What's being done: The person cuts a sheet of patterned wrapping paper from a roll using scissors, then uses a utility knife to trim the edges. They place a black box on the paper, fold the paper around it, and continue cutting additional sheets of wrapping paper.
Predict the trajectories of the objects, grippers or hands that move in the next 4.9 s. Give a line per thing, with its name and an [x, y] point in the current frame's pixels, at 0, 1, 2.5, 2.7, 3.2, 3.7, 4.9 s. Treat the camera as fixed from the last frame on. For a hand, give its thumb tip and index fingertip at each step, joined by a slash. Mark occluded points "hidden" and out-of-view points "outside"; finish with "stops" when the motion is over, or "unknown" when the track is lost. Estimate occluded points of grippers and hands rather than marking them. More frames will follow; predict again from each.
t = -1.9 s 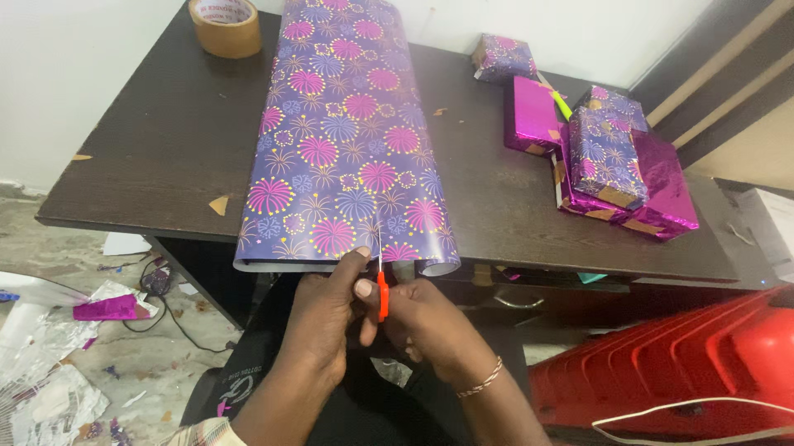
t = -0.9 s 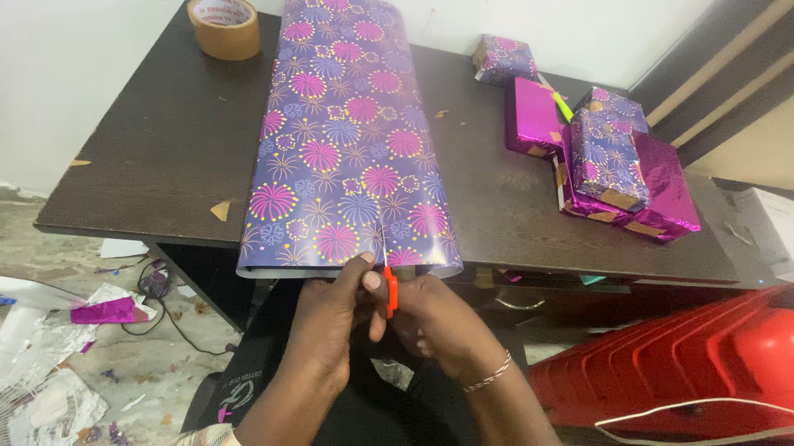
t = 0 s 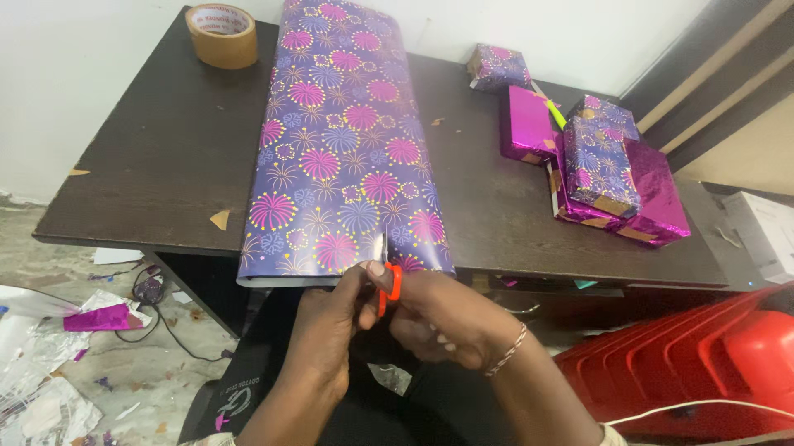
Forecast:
orange-handled scissors: [390, 276] [391, 272] [387, 267] [386, 264] [420, 353] [462, 400] [439, 280]
purple fireworks wrapping paper: [344, 149] [345, 149] [352, 121] stops
left hand: [364, 263]/[374, 295] [366, 268]/[384, 293] [382, 177]/[389, 152] stops
right hand: [378, 262]/[370, 326] [376, 267]/[385, 322] [370, 251]/[360, 303] [369, 261]/[365, 298] [415, 377]/[436, 376] [479, 419]/[467, 405] [429, 305]/[411, 296]

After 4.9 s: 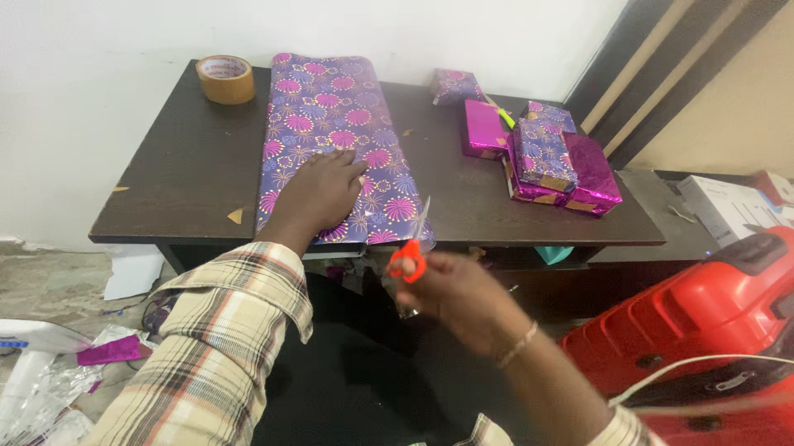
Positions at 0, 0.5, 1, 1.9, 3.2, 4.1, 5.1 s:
orange-handled scissors: [412, 249] [447, 174] [470, 153] [458, 152] [381, 236] [383, 212] [380, 225]
right hand: [404, 266]/[392, 267] [435, 184]/[466, 170] [457, 149]/[471, 154] [453, 155]/[462, 163] [384, 224]/[377, 244] [389, 183]/[378, 215] [382, 214]/[378, 233]

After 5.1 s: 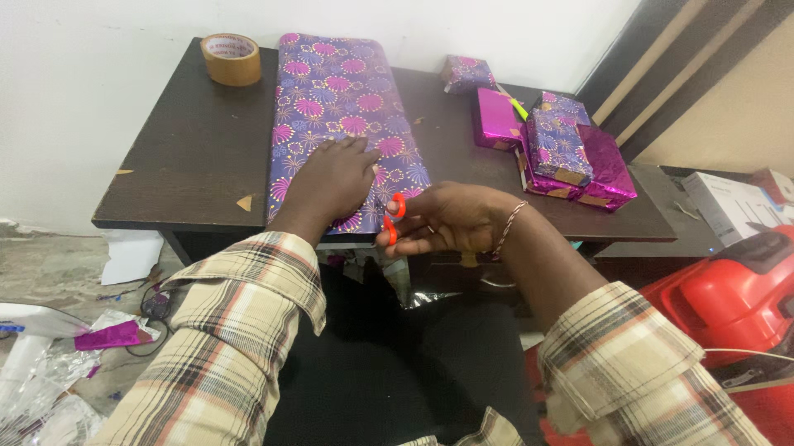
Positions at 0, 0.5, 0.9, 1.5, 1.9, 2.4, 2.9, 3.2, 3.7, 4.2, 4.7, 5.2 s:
orange-handled scissors: [391, 216] [408, 220] [473, 153] [465, 161] [465, 161] [465, 161] [465, 161] [465, 161] [465, 161] hidden hidden hidden
green-handled knife: [515, 104] [515, 104] [515, 104] [510, 100] [509, 99] [515, 105] [528, 38] [532, 31] [424, 119] [410, 137] [399, 126] [397, 128]
right hand: [393, 204]/[387, 223] [414, 212]/[407, 227] [474, 154]/[481, 166] [504, 97]/[503, 95] [516, 110]/[533, 107] [518, 117]/[530, 115] [532, 62]/[535, 57] [557, 16]/[553, 21] [423, 95]/[434, 105] [398, 130]/[410, 130] [383, 126]/[396, 125] [381, 125]/[400, 126]

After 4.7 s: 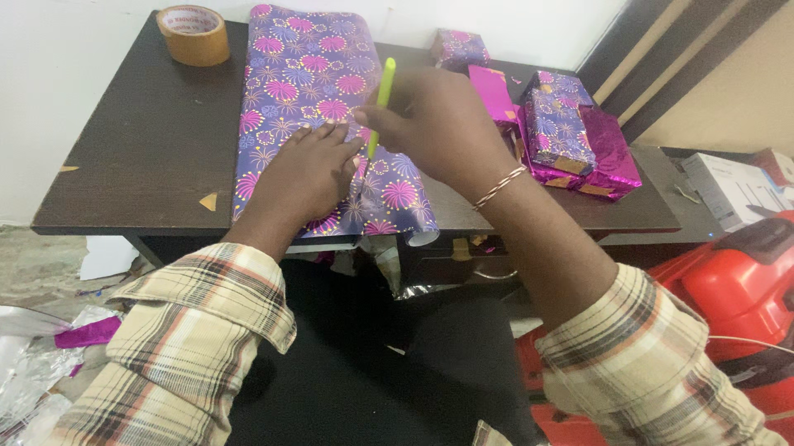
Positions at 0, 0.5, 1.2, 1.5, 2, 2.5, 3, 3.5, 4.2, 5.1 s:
green-handled knife: [377, 120] [375, 124] [374, 121] [377, 124] [387, 150] [394, 150] [387, 144] [384, 138] [385, 145] [387, 139]
left hand: [353, 164]/[359, 139] [353, 163]/[361, 135] [352, 160]/[355, 131] [352, 161]/[357, 132] [357, 158]/[356, 134] [357, 164]/[346, 166] [346, 201]/[338, 190] [355, 202]/[364, 175] stops
right hand: [363, 117]/[378, 115] [360, 117]/[383, 116] [365, 115]/[398, 132] [361, 132]/[398, 144] [369, 156]/[392, 155] [376, 153]/[394, 145] [369, 141]/[382, 134] [368, 136]/[381, 133] [366, 143]/[379, 140] [369, 143]/[380, 134]

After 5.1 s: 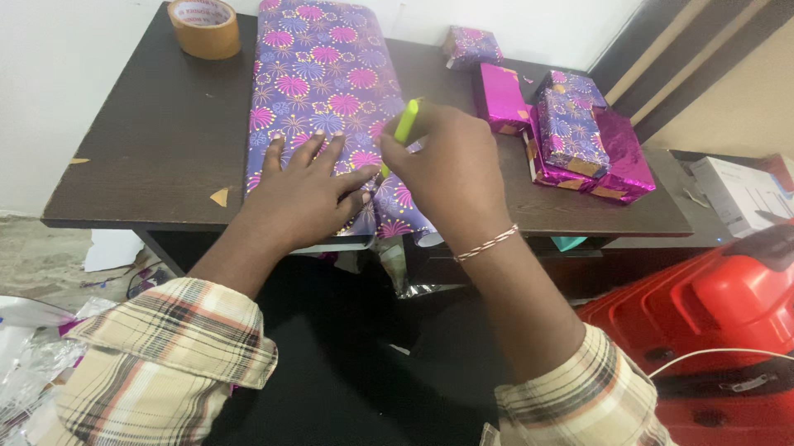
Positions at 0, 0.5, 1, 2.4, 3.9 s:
green-handled knife: [399, 136] [403, 130] [397, 137] [401, 126] [501, 141]
left hand: [367, 195]/[376, 172] [368, 196]/[376, 172] [365, 196]/[377, 171] [366, 198]/[368, 159] [364, 192]/[368, 155]
right hand: [382, 140]/[392, 131] [390, 123]/[401, 118] [380, 139]/[390, 132] [389, 122]/[403, 118] [499, 178]/[489, 158]

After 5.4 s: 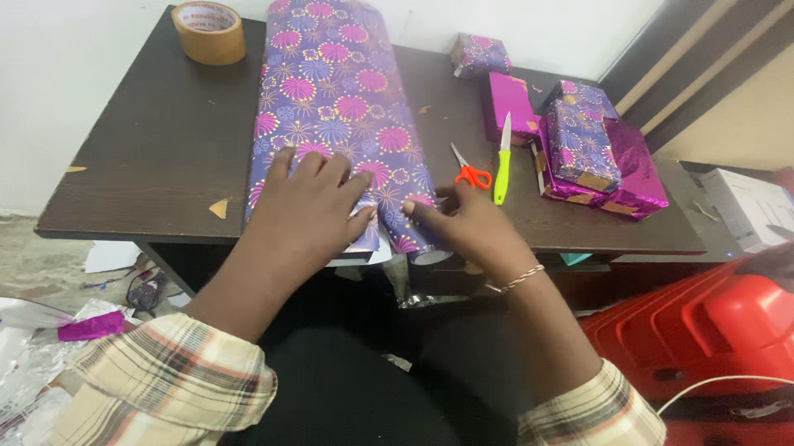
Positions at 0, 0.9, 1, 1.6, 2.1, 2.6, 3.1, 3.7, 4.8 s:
purple fireworks wrapping paper: [335, 128] [337, 139] [335, 139] [334, 112] [312, 111] [303, 110] [291, 110] [298, 102] [415, 155]
flat black box: [352, 256] [343, 245] [329, 228] [242, 190] [224, 188] [208, 185] [187, 182] [200, 186] hidden
left hand: [371, 214]/[368, 172] [344, 253]/[339, 182] [350, 234]/[325, 162] [287, 188]/[251, 130] [266, 177]/[235, 131] [256, 164]/[221, 127] [234, 152]/[193, 122] [249, 149]/[198, 129] [414, 269]/[428, 233]
right hand: [411, 207]/[442, 198] [411, 204]/[429, 197] [411, 202]/[426, 194] [373, 165]/[386, 167] [357, 162]/[387, 116] [306, 184]/[323, 134] [358, 198]/[367, 172] [307, 217]/[331, 161] [480, 180]/[452, 191]

